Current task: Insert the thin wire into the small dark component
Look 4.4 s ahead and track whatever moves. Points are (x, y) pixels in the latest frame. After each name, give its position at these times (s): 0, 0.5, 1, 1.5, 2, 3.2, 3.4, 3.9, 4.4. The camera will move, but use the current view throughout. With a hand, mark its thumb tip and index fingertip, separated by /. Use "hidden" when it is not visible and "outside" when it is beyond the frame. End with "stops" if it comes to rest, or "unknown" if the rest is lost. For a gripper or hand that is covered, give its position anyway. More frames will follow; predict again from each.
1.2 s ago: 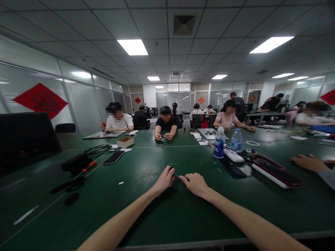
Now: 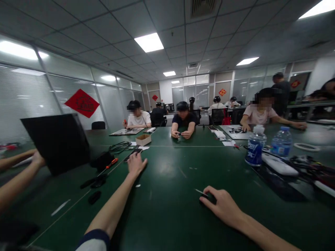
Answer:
small black-handled screwdriver: (207, 196) (204, 193) (205, 192) (207, 193) (213, 185) (212, 190) (210, 188) (210, 197) (210, 197)
small dark component: (202, 200) (200, 199) (199, 198) (201, 199) (205, 190) (201, 197) (197, 195) (194, 194) (194, 192)
left hand: (147, 160)/(141, 156) (133, 157)/(123, 154) (132, 160)/(125, 158) (132, 161)/(124, 158) (186, 172)/(186, 176) (210, 200)/(208, 204) (202, 187)/(204, 194) (198, 184)/(196, 193) (198, 182)/(196, 193)
right hand: (201, 198)/(202, 197) (201, 196)/(203, 196) (201, 198)/(201, 198) (202, 198)/(202, 197) (207, 186)/(206, 190) (207, 193)/(206, 196) (211, 189)/(209, 195) (208, 197)/(211, 204) (208, 197)/(210, 204)

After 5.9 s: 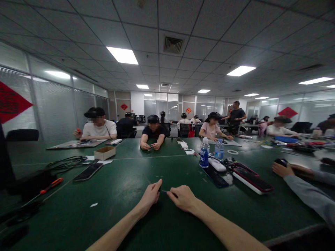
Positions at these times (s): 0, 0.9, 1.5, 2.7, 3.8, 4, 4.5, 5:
small black-handled screwdriver: (171, 193) (181, 182) (171, 192) (172, 193) (169, 195) (170, 195) (170, 195) (167, 197)
small dark component: (159, 190) (165, 194) (157, 191) stops
left hand: (161, 182)/(161, 190) (168, 187)/(167, 197) (159, 180)/(162, 189) (161, 181)/(161, 186) (158, 182)/(165, 185) (159, 182)/(165, 185) (158, 181)/(165, 188) (158, 181)/(162, 189)
right hand: (170, 193)/(173, 198) (179, 178)/(179, 185) (170, 192)/(172, 197) (169, 194)/(171, 197) (167, 196)/(169, 199) stops

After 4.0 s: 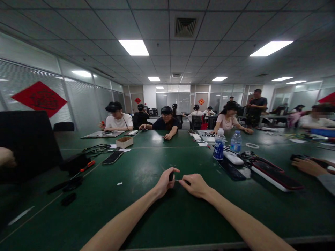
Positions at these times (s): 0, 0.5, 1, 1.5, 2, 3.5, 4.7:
left hand: (173, 169)/(179, 172) (172, 168)/(179, 175) (172, 168)/(176, 176) (172, 168)/(174, 171) (171, 167)/(172, 168) (174, 169)/(176, 175) (176, 169)/(177, 175)

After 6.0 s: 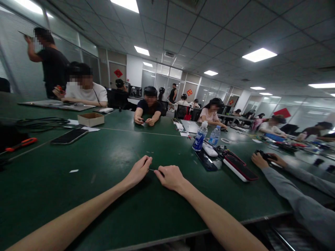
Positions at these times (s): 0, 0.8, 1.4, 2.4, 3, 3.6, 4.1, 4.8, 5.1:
left hand: (152, 159)/(152, 164) (151, 159)/(152, 165) (148, 156)/(149, 163) (149, 158)/(152, 164) (148, 157)/(153, 158) (147, 157)/(152, 159) (147, 156)/(150, 160) stops
right hand: (156, 172)/(161, 174) (156, 171)/(161, 172) (158, 176)/(155, 171) (155, 174)/(161, 175) (160, 169)/(163, 172) (156, 172)/(159, 175) (155, 173)/(158, 173) (156, 174)/(157, 176) (156, 174)/(159, 177)

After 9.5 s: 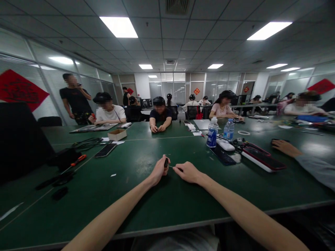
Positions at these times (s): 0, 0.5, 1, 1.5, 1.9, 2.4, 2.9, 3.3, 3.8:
small black-handled screwdriver: (177, 169) (177, 169) (176, 168) (186, 157) (177, 167) (178, 168) (178, 169) (184, 154) (178, 165)
left hand: (165, 156)/(170, 163) (165, 157)/(170, 163) (166, 156)/(168, 161) (171, 161)/(174, 166) (166, 158)/(170, 163) (166, 157)/(170, 163) (170, 159)/(171, 164) (170, 159)/(171, 158) (167, 157)/(167, 159)
right hand: (175, 169)/(177, 174) (175, 170)/(177, 174) (174, 167)/(176, 173) (184, 156)/(184, 163) (175, 168)/(178, 174) (176, 170)/(179, 174) (176, 170)/(181, 176) (185, 153)/(183, 161) (177, 164)/(179, 171)

